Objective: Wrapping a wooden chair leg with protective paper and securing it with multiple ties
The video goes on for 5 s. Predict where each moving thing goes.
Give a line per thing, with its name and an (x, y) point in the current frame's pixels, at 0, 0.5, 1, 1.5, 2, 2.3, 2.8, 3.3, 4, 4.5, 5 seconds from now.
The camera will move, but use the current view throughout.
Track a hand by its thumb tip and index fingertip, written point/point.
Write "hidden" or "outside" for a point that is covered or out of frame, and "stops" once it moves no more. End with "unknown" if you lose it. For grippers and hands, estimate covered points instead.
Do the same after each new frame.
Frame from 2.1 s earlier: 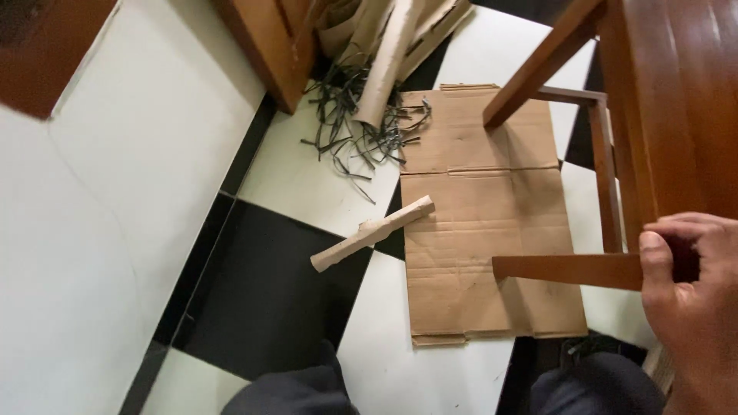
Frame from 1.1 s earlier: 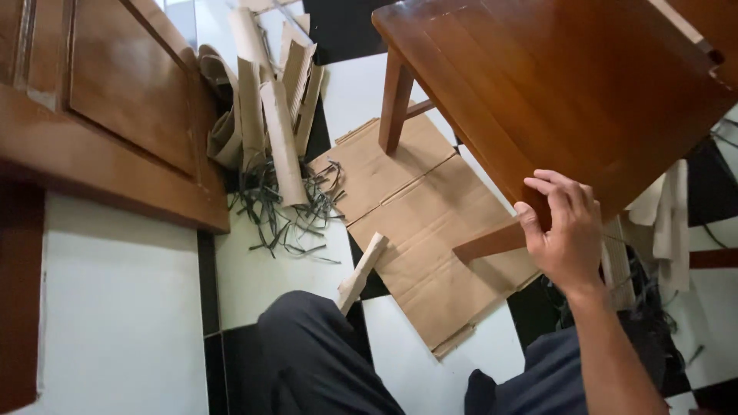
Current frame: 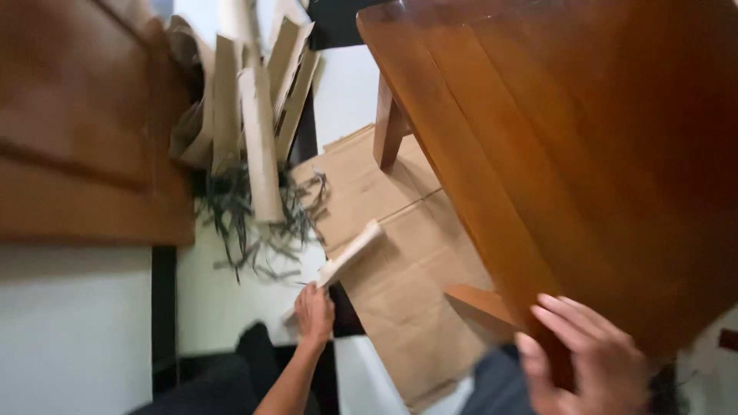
narrow torn cardboard strip: (337, 265) (360, 157) (368, 150) (345, 151) (341, 148) (326, 171) (307, 177) (317, 152) (327, 141) stops
curled corrugated paper sleeve: (261, 144) (261, 144) (261, 144) (261, 144) (261, 144) (261, 144) (261, 144) (261, 144) (240, 135) (227, 171) (334, 331)
left hand: (326, 291)/(320, 283) (372, 169)/(372, 143) (383, 171)/(375, 155) (368, 168)/(369, 150) (365, 166)/(365, 145) (335, 200)/(332, 176) (318, 228)/(317, 194) (319, 187)/(323, 159) (287, 175)/(268, 163) (292, 226)/(277, 193) (321, 320)/(335, 293)

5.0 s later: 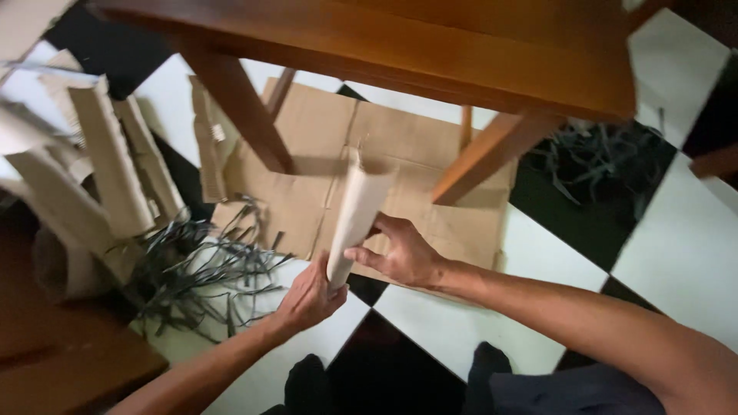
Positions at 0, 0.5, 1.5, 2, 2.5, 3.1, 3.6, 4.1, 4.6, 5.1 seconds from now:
curled corrugated paper sleeve: (359, 217) (453, 159) (475, 173) (451, 165) (453, 168) (446, 173) (469, 179) (467, 164) (462, 159) (470, 165)
black tie strip: hidden hidden hidden hidden hidden hidden hidden (337, 204) (449, 141) (461, 149)
left hand: (349, 290)/(336, 260) (433, 185)/(435, 125) (467, 169)/(465, 147) (447, 162)/(443, 115) (461, 164)/(437, 109) (453, 181)/(435, 123) (283, 263)/(281, 248) (354, 212)/(348, 210) (448, 131)/(439, 136) (444, 124)/(435, 137)
right hand: (350, 257)/(355, 233) (443, 194)/(441, 185) (467, 181)/(474, 159) (462, 172)/(460, 161) (458, 174)/(463, 168) (421, 164)/(462, 149) (441, 165)/(501, 159) (427, 151)/(483, 139) (416, 150)/(487, 124) (474, 161)/(476, 148)

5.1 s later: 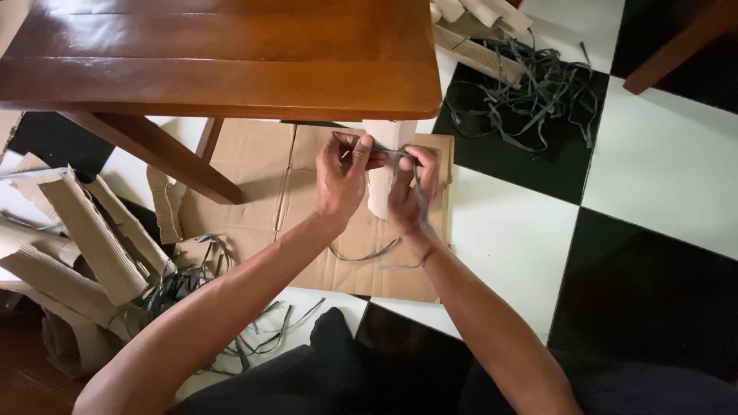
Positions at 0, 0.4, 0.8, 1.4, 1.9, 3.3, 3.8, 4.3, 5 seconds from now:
black tie strip: (390, 152) (392, 149) (390, 153) (393, 155) (396, 157) (393, 160) (382, 148) (384, 156) (457, 121)
left hand: (364, 136)/(365, 147) (358, 134)/(358, 142) (360, 126)/(357, 132) (367, 134)/(366, 120) (368, 138)/(366, 150) (384, 161)/(392, 149) (388, 186)/(399, 177) (419, 206)/(430, 199) (402, 153)/(365, 118)
right hand: (403, 159)/(405, 147) (428, 127)/(419, 136) (413, 110)/(403, 119) (439, 69)/(430, 73) (444, 110)/(439, 107) (401, 171)/(407, 168) (401, 154)/(400, 153) (395, 155)/(390, 153) (456, 114)/(451, 116)

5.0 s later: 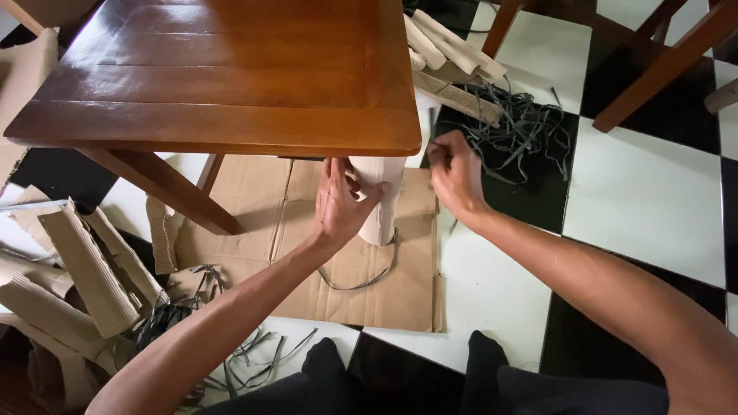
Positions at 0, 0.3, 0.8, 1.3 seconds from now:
black tie strip: (436, 156) (447, 210) (443, 200) (426, 189)
right hand: (434, 150)/(430, 151) (405, 159)/(401, 161) (403, 154)/(397, 155) (408, 157)/(400, 153)

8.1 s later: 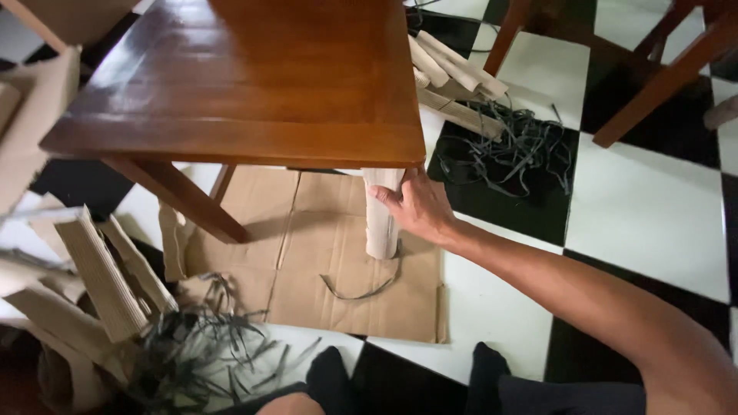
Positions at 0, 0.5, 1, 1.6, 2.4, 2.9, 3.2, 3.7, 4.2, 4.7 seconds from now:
curled corrugated paper sleeve: (382, 213) (394, 210) (386, 213) (388, 208) (377, 204) (376, 209) (373, 209) (368, 205) stops
black tie strip: hidden hidden hidden (375, 188) (377, 181) (389, 180) (395, 178) (378, 178) (380, 180) (374, 184)
right hand: (371, 185)/(402, 171) (370, 183)/(400, 163) (376, 188)/(393, 169) (367, 185)/(389, 169) (385, 177)/(385, 170) (396, 184)/(384, 172) (386, 184)/(388, 176) (386, 181)/(396, 186) (390, 186)/(400, 186) (376, 189)/(388, 192)

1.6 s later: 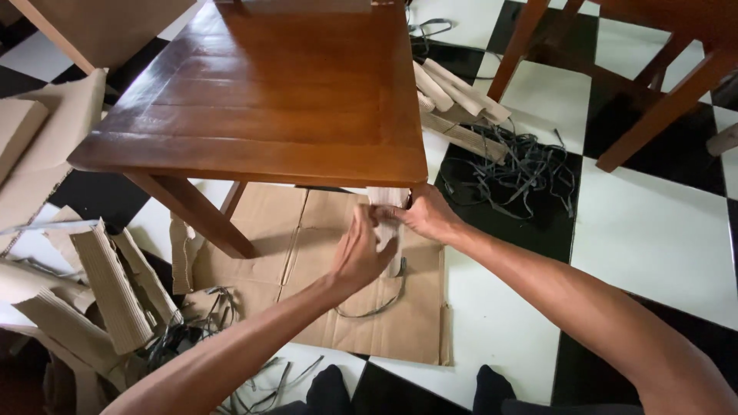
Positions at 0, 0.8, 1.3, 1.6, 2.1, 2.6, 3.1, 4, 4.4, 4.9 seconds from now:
curled corrugated paper sleeve: (390, 228) (379, 225) (378, 229) (376, 229) stops
black tie strip: (379, 210) (381, 202) (393, 202) (398, 200) (382, 200) (384, 202) (378, 206) (366, 209) (374, 208) (381, 214)
left hand: (392, 239)/(374, 215) (379, 202)/(361, 200) (380, 210)/(357, 188) (387, 209)/(360, 199) (378, 204)/(348, 206) (379, 206)/(359, 225) (378, 210)/(363, 225) (391, 239)/(380, 242) (363, 205)/(361, 201) (376, 213)/(375, 214)
right hand: (371, 206)/(393, 191) (388, 199)/(389, 192) (399, 205)/(388, 194) (389, 205)/(392, 198) (389, 202)/(399, 208) (393, 207)/(403, 207) (380, 211)/(391, 213) (382, 211)/(369, 206) (381, 206)/(377, 212) (382, 213)/(388, 216)

